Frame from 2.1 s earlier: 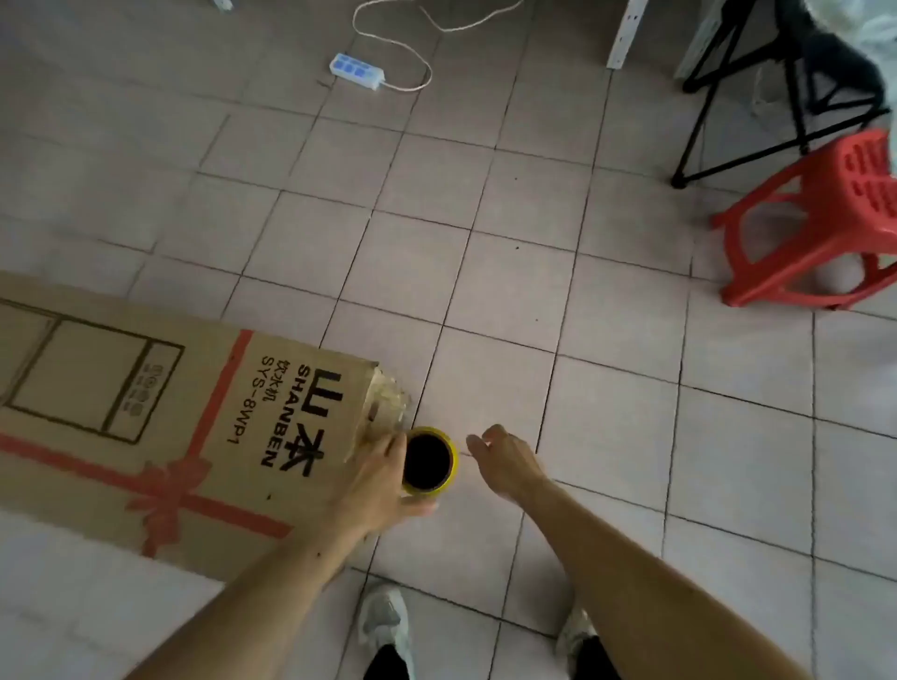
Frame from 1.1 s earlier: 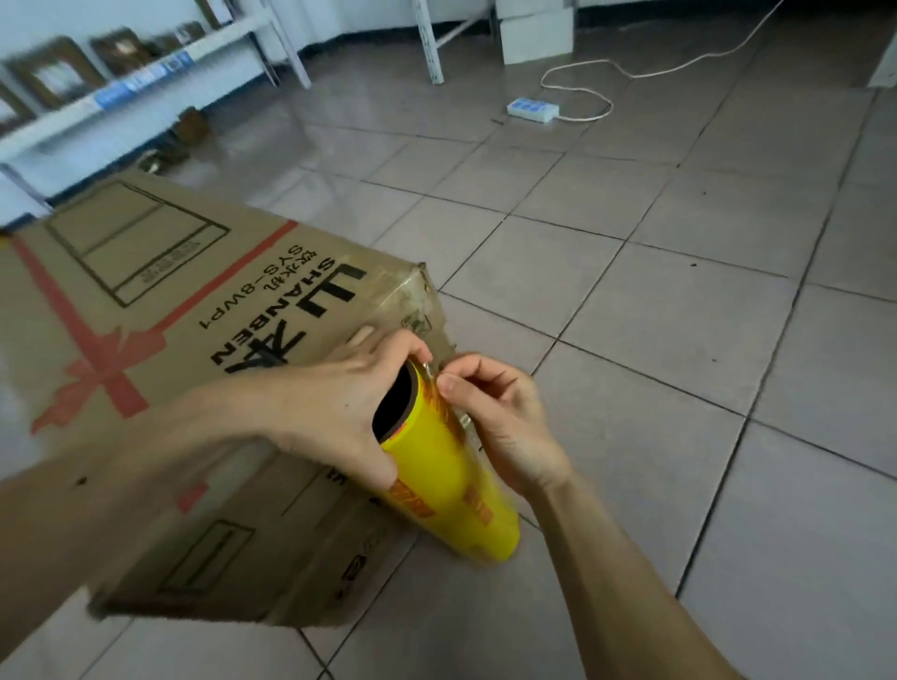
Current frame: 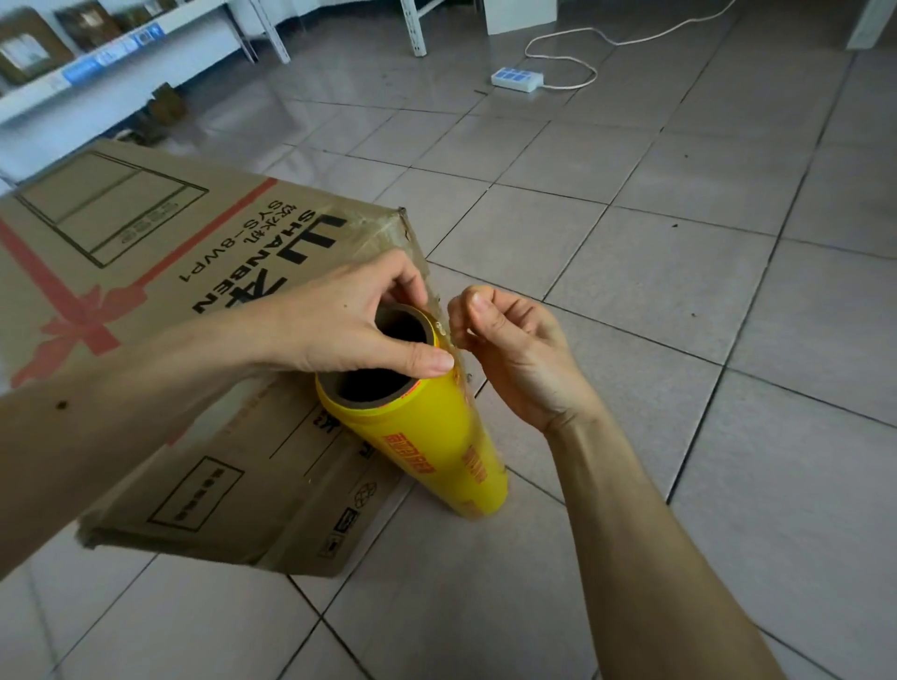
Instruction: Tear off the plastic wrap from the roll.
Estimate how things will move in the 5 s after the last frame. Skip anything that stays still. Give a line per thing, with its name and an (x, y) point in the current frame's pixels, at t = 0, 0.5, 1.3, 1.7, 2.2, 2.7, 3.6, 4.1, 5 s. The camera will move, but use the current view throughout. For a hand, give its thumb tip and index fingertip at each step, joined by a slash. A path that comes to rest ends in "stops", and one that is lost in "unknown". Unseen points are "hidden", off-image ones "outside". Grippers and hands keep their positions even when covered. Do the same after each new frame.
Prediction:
yellow roll of plastic wrap: (425, 425) (431, 422) (427, 418) (415, 419) (403, 413) (402, 398) (402, 363) (397, 366) (384, 375)
left hand: (462, 369)/(437, 310) (458, 370)/(441, 308) (432, 413)/(457, 338) (449, 295)/(429, 321) (461, 300)/(412, 311) (426, 251)/(407, 261) (414, 230)/(403, 184) (422, 289)/(441, 232) (388, 290)/(426, 295)
right hand: (461, 300)/(460, 324) (453, 311)/(451, 335) (488, 277)/(494, 266) (491, 290)/(454, 312) (439, 357)/(441, 364) (441, 320)/(436, 329) (432, 288)/(436, 313) (426, 287)/(432, 318) (442, 320)/(442, 329)

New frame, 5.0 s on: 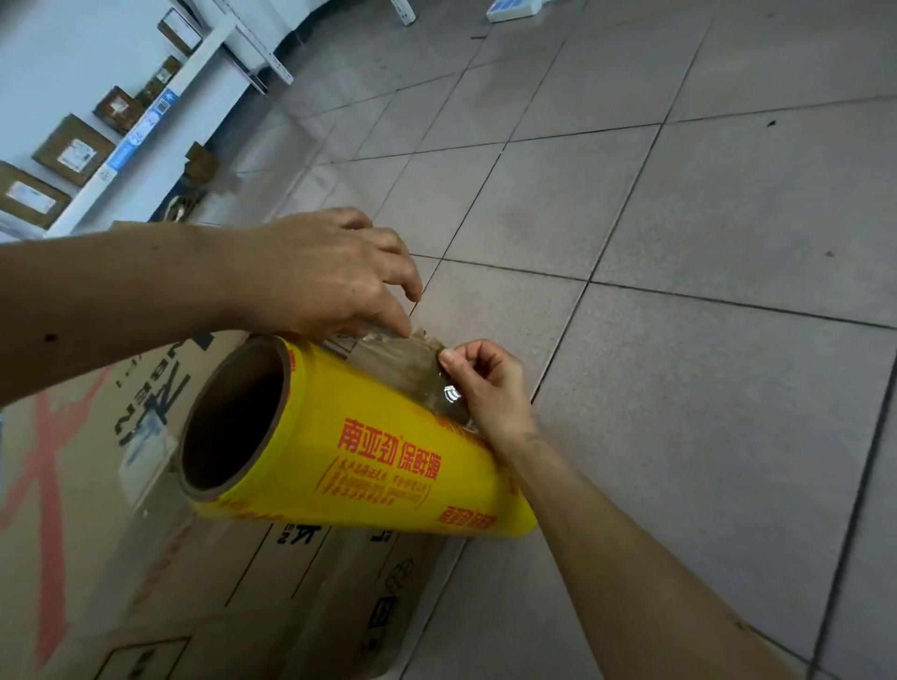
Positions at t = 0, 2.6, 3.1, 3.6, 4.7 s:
yellow roll of plastic wrap: (371, 451) (339, 480) (347, 466) (351, 474) (358, 484)
right hand: (444, 353)/(445, 365) (493, 393)/(493, 405) (533, 406)/(520, 398) (513, 407)/(495, 419) (472, 427)/(471, 443)

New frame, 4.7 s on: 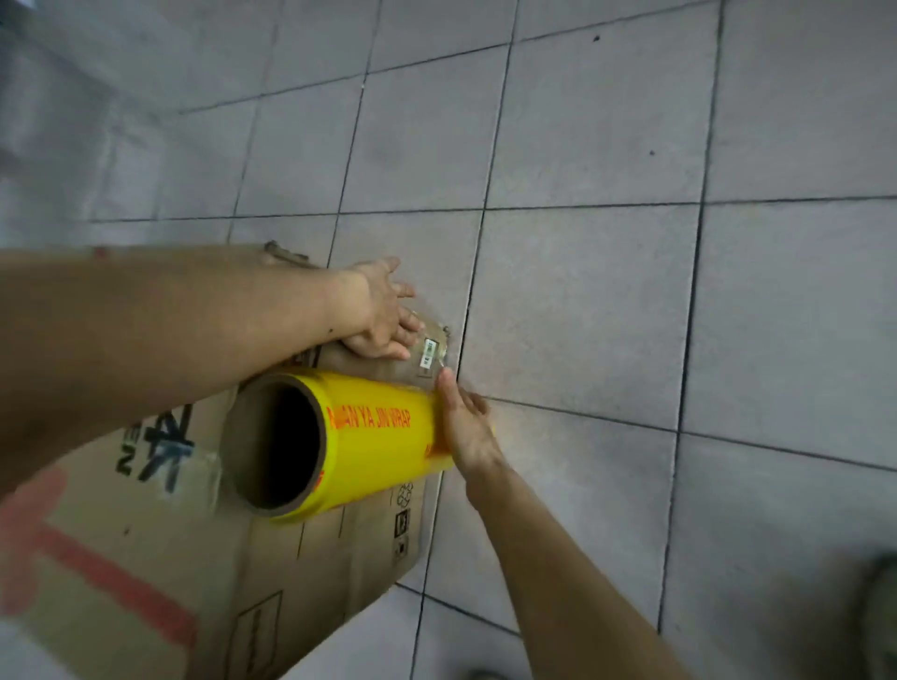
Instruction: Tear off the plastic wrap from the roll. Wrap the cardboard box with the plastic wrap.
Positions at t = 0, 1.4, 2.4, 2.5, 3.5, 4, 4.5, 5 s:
yellow roll of plastic wrap: (357, 437) (304, 630) outside outside outside outside (69, 678) (25, 660)
left hand: (407, 350)/(421, 334) (392, 465)/(394, 405) (382, 532)/(407, 469) (349, 634)/(379, 555) outside/(289, 654) outside/(281, 645) outside (174, 639)/(244, 628)
right hand: (439, 362)/(435, 374) (374, 530)/(385, 537) outside outside outside outside outside outside/(63, 645)

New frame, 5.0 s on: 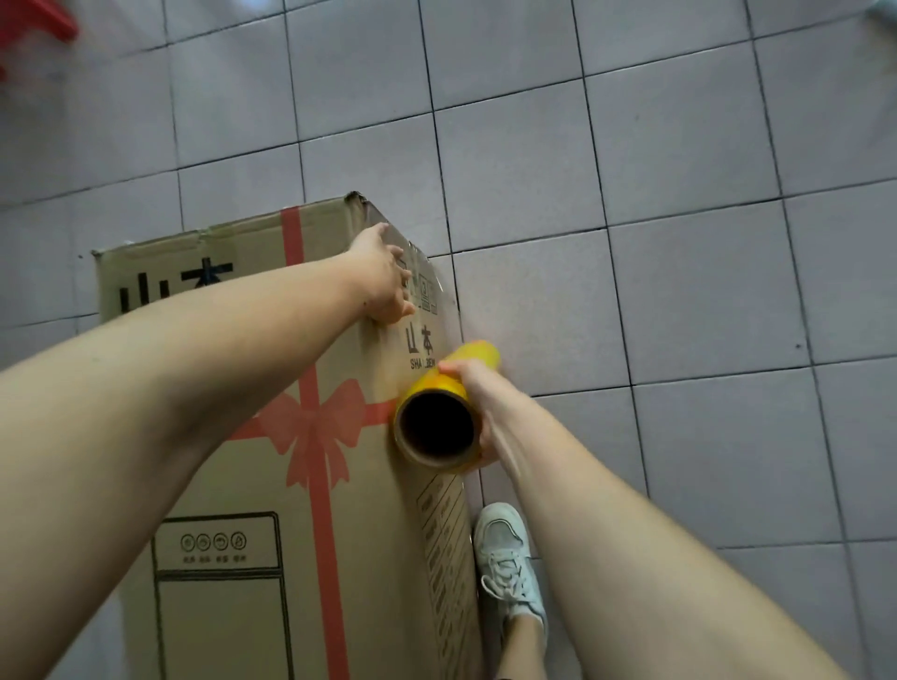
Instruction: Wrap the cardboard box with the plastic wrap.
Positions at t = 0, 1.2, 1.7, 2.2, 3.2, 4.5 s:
yellow roll of plastic wrap: (447, 404) (474, 499) (466, 529) (478, 574) outside outside
right hand: (425, 364)/(446, 395) (476, 485)/(505, 504) (497, 521)/(492, 503) (469, 561)/(487, 567) (457, 639)/outside outside

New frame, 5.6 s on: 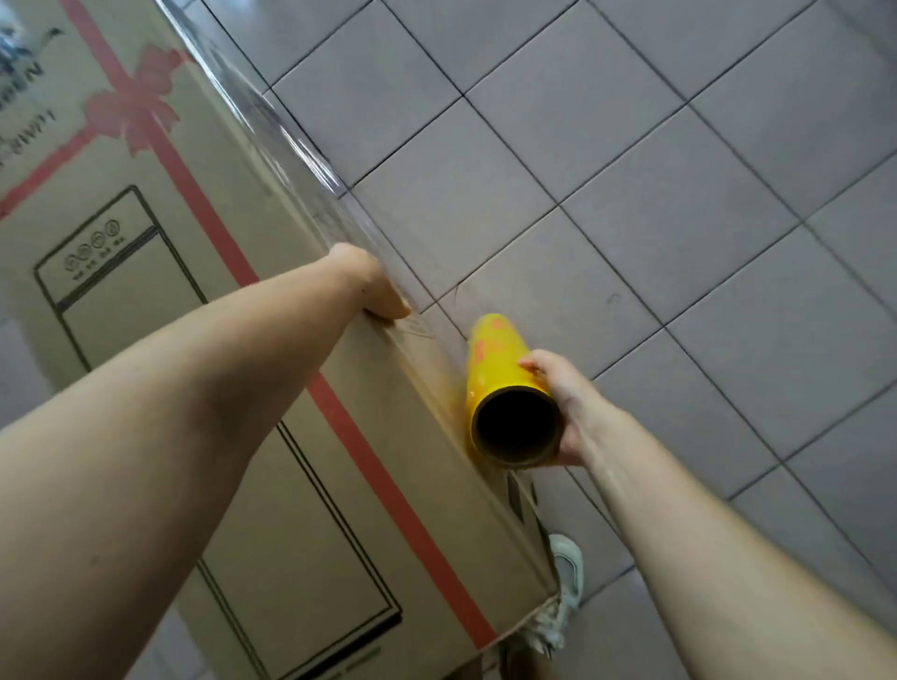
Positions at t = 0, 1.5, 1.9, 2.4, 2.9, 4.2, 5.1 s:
yellow roll of plastic wrap: (506, 390) (563, 497) (563, 502) (594, 607) (563, 624) outside outside
left hand: (411, 308)/(378, 286) (469, 363)/(447, 344) (493, 449)/(459, 407) (493, 445)/(458, 399) (568, 526)/(527, 494) (573, 584)/(550, 548) (513, 615)/(501, 584)
right hand: (505, 353)/(513, 380) (590, 472)/(588, 496) (504, 455)/(551, 485) (628, 591)/(582, 622) (599, 562)/(563, 608) outside outside

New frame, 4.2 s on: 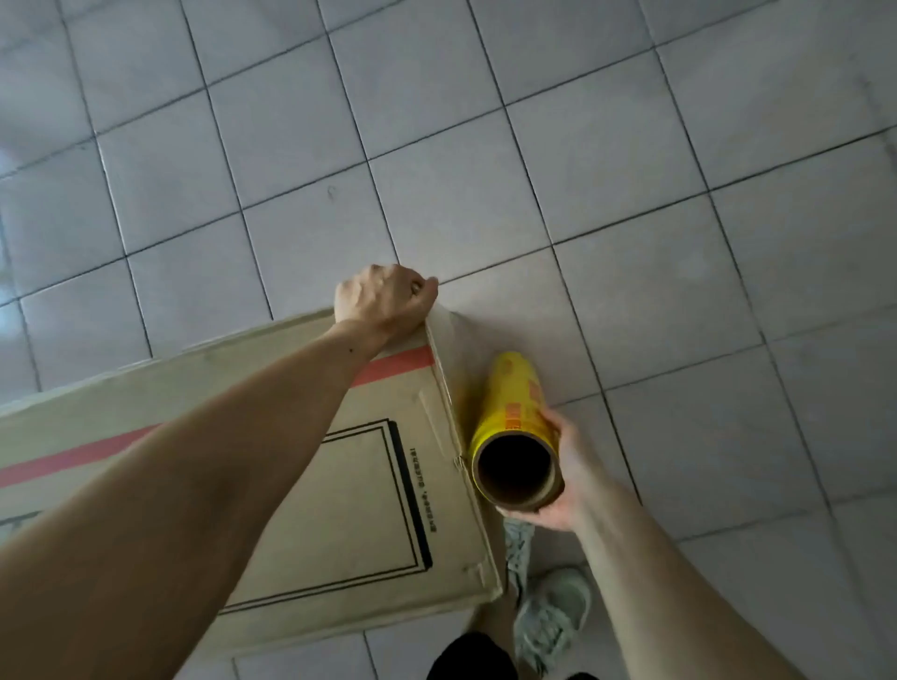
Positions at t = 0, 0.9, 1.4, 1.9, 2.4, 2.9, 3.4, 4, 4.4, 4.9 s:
yellow roll of plastic wrap: (514, 429) (546, 514) (535, 535) (522, 622) (493, 629) (412, 644) (399, 644) (329, 664) (332, 664) outside
left hand: (429, 275)/(419, 289) (449, 336)/(436, 341) (510, 430)/(444, 419) (505, 427)/(438, 416) (489, 598)/(501, 509) (494, 587)/(492, 498) (478, 623)/(507, 543) (476, 609)/(526, 556) (427, 604)/(484, 583) (410, 592)/(484, 585)
right hand: (530, 413)/(515, 457) (566, 509)/(553, 538) (555, 473)/(563, 496) (555, 636)/(510, 632) (542, 601)/(521, 623) (435, 677)/(384, 639) (460, 647)/(437, 638) outside/(301, 670) (374, 678)/(376, 653) outside/(249, 661)

